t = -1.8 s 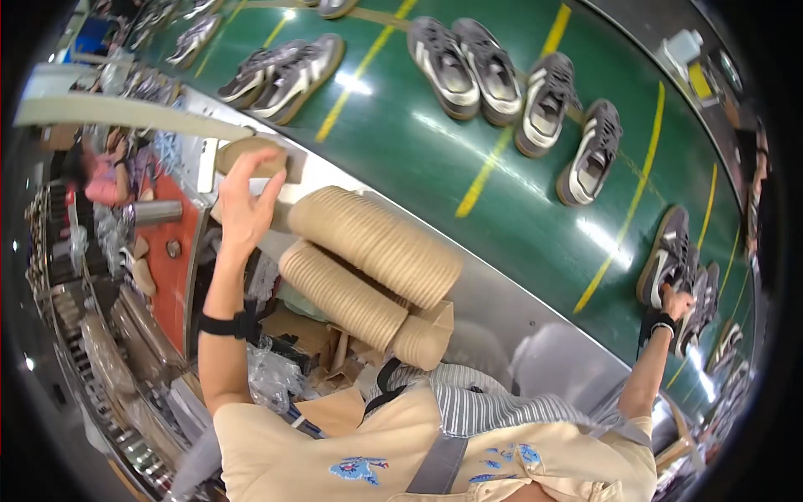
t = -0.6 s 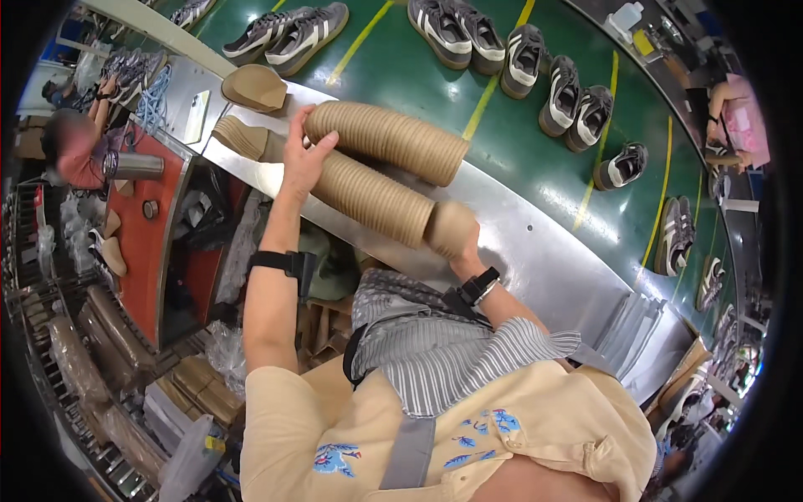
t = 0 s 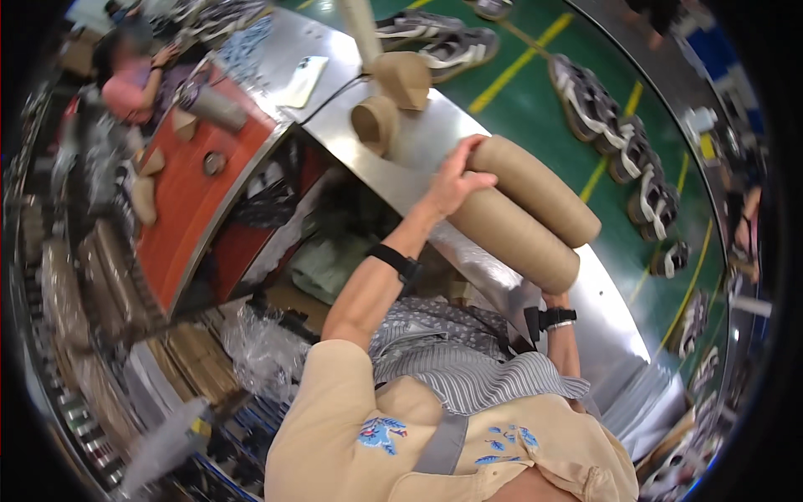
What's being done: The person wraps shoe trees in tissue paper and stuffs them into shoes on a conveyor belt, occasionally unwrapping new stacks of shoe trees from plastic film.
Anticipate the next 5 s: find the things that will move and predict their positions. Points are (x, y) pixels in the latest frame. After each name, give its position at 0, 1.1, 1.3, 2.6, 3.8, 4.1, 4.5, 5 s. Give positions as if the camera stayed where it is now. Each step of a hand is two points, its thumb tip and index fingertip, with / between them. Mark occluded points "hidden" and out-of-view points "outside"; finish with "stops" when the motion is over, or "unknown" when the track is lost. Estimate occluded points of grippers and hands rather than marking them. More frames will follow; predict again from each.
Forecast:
bare stacks of cardboard shoe trees: (523, 213) (170, 268) (166, 243) hidden hidden hidden hidden hidden
packaged stacks of cardboard shoe trees: hidden hidden hidden hidden (567, 242) (555, 255) (470, 290) (409, 378)
clear plastic film: hidden hidden hidden hidden (557, 207) (532, 230) (453, 276) (407, 358)
left hand: (493, 182)/(485, 141) (122, 270)/(120, 258) (135, 273)/(142, 258) (385, 383)/(376, 378) (431, 306)/(427, 304) (413, 432)/(412, 428) (416, 386)/(407, 381) (392, 381)/(401, 374)
right hand: (506, 241)/(521, 212) (200, 198)/(192, 199) (203, 188)/(202, 186) (477, 293)/(478, 291) (540, 191)/(545, 187) (528, 243)/(529, 234) (479, 292)/(479, 285) (477, 374)/(484, 374)

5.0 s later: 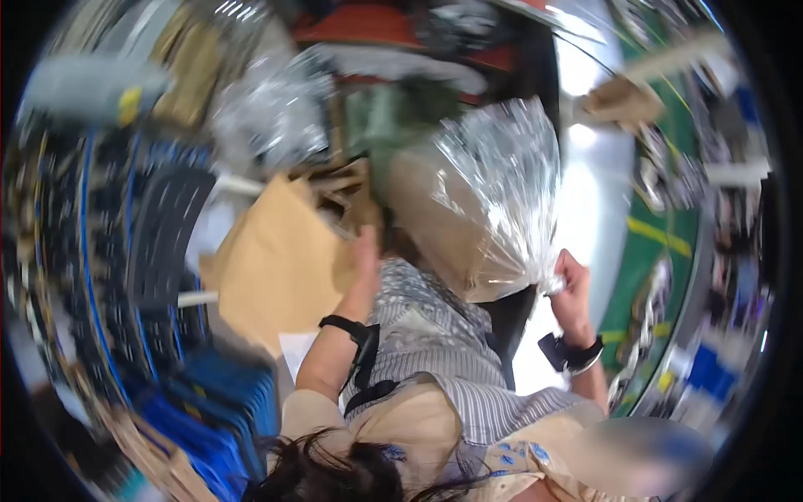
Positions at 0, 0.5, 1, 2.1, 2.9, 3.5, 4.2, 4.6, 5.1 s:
packaged stacks of cardboard shoe trees: (458, 220) (559, 356) (587, 354) (595, 344) (586, 319) stops
clear plastic film: (489, 195) (520, 310) (528, 289) (521, 258) (540, 237) (534, 264) (534, 270) (518, 301) (489, 310)
left hand: (368, 229)/(371, 236) (457, 206)/(475, 206) (595, 186)/(596, 190) (602, 299)/(605, 293) (593, 368)/(596, 357) (543, 327)/(546, 316) (569, 415)/(573, 424) (579, 416)/(580, 409) (574, 394)/(578, 389)
right hand: (539, 275)/(552, 279) (576, 444)/(581, 431) (543, 439)/(549, 435) (575, 425)/(589, 427) (606, 391)/(635, 369) (619, 362)/(622, 367) (533, 440)/(538, 439) (534, 426)/(563, 418) (479, 416)/(479, 414)

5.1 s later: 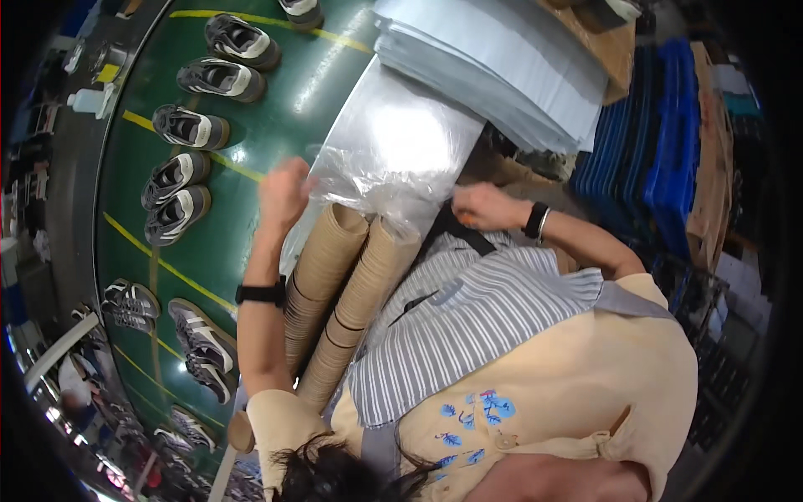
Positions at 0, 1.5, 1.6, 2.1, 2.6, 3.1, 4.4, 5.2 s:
clear plastic film: (370, 207) (274, 316) stops
grey sneaker with white stripes: (242, 41) (242, 41) (242, 41) (242, 41) (242, 41) (242, 41) (242, 41) (256, 4)
cardboard shoe tree: hidden (334, 241) (335, 242) (344, 220) (374, 106) (357, 71) (201, 3) outside
white tissue paper sheet: hidden hidden hidden (496, 47) (476, 55) (465, 56) outside outside
left hand: (319, 178)/(310, 179) (354, 255)/(321, 224) (354, 253)/(319, 222) (350, 253)/(309, 224) (378, 115)/(359, 96) (364, 72)/(335, 62) (202, 7)/(192, 7) outside
right hand: (463, 219)/(459, 214) (347, 234)/(345, 233) (347, 231)/(344, 231) (368, 198)/(368, 202) (466, 31)/(459, 11) (435, 27)/(427, 21) (225, 24)/outside outside

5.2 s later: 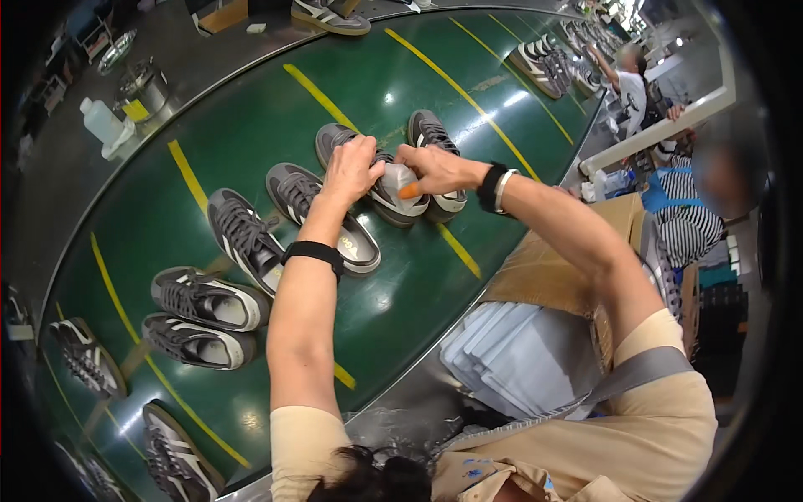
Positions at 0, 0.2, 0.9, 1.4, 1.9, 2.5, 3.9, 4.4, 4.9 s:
pair of grey sneakers: (205, 320) (205, 320) (198, 320) (164, 373) (161, 387) stops
grey sneaker with white stripes: (248, 238) (248, 238) (259, 238) (180, 350) stops
grey sneaker with white stripes: (314, 211) (314, 211) (309, 218) (221, 299) stops
grey sneaker with white stripes: (370, 173) (369, 169) (369, 173) (373, 167) (274, 261) (261, 234) stops
grey sneaker with white stripes: (435, 157) (435, 157) (435, 157) (434, 152) (321, 290) (351, 475) (351, 475) (351, 475) (293, 279)
cardboard shoe tree: hidden hidden hidden hidden outside outside outside outside (350, 333)
white tissue paper sheet: hidden hidden hidden hidden hidden (539, 437) outside (473, 459) (365, 317)
left hand: (381, 163)/(372, 151) (375, 175)/(368, 158) (244, 336)/(240, 331) (195, 425)/(191, 415) (273, 484)/(259, 473) outside outside/(500, 465) (467, 494)/(471, 436) (293, 269)/(295, 243)
right hand: (407, 195)/(403, 164) (397, 166)/(399, 140) (298, 255)/(307, 206) (402, 166)/(428, 142) (297, 255)/(311, 243) outside outside (423, 487)/(429, 468) (381, 343)/(370, 300)

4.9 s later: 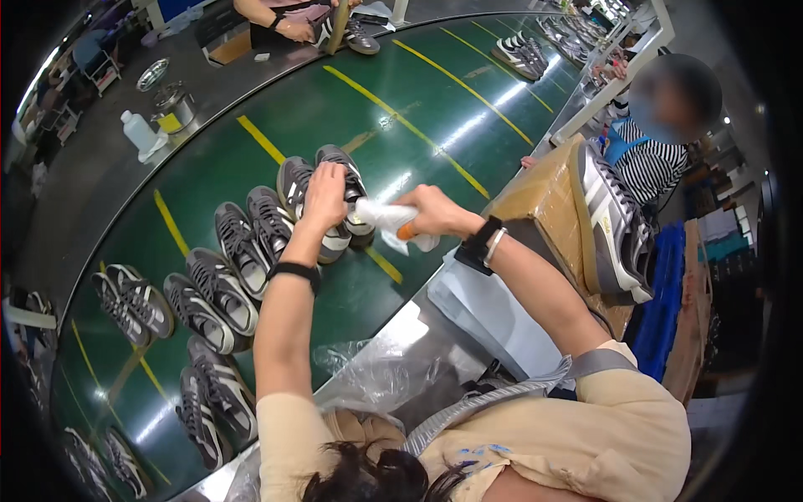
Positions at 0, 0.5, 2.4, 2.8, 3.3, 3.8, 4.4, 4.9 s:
grey sneaker with white stripes: (242, 248) (242, 248) (242, 248) (242, 248) (242, 248) (255, 230) (259, 220) (259, 220)
grey sneaker with white stripes: (271, 226) (271, 226) (271, 226) (271, 226) (271, 226) (271, 226) (273, 210) (279, 275)
grey sneaker with white stripes: (345, 191) (344, 181) (396, 239) hidden hidden hidden hidden hidden
white tissue paper sheet: (391, 221) (364, 203) hidden hidden hidden hidden hidden hidden
cardboard shoe tree: hidden hidden (418, 326) (392, 331) (289, 295) (282, 241) hidden hidden
white tissue paper sheet: (508, 301) (508, 301) (421, 305) (372, 237) (299, 256) (310, 240) hidden hidden
left hand: (341, 198)/(344, 177) (355, 176)/(351, 172) (445, 386)/(447, 333) (359, 318)/(370, 283) (313, 311)/(292, 276) (258, 227)/(256, 216) (296, 446)/(285, 435) (360, 477)/(322, 450)
right hand: (404, 232)/(395, 208) (362, 204)/(371, 180) (415, 343)/(403, 311) (399, 394)/(494, 273) (311, 330)/(302, 256) (295, 244)/(295, 217) (274, 239)/(270, 225) (348, 476)/(344, 472)

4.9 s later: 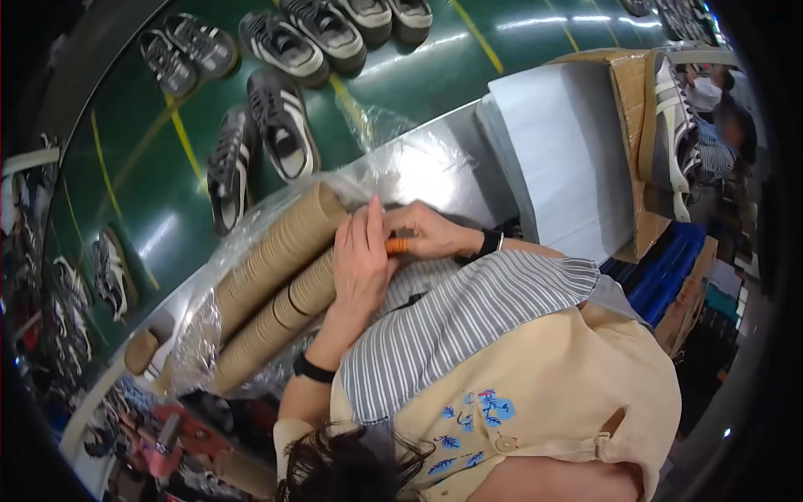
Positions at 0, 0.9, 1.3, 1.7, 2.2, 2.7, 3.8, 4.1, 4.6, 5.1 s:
grey sneaker with white stripes: (409, 16) (409, 16) (409, 16) (409, 16) outside outside outside outside stops
pair of grey sneakers: (261, 144) (261, 144) (261, 144) (261, 144) (261, 144) (261, 144) (267, 134) (268, 113) (161, 157) (129, 229)
pair of grey sneakers: (188, 53) (188, 53) (188, 53) (188, 53) (188, 53) (188, 53) (188, 53) (188, 53) (200, 38) (167, 102)
cardboard shoe tree: (376, 238) (479, 84) (506, 46) (508, 63) (455, 5) hidden hidden hidden hidden hidden
white tissue paper sheet: (565, 157) (493, 124) (465, 25) (478, 85) (453, 34) (462, 33) hidden hidden hidden hidden
left hand: (395, 258)/(376, 201) (477, 125)/(467, 97) (457, 38)/(478, 32) (506, 68)/(490, 26) outside outside (240, 199)/(221, 148) (300, 155)/(246, 112) (163, 199)/(136, 161) (139, 254)/(117, 239)
right hand: (388, 248)/(384, 243) (532, 108)/(530, 84) (536, 36)/outside outside (468, 21)/outside outside (430, 2)/outside outside (174, 18)/(195, 7) (168, 82)/(164, 79)

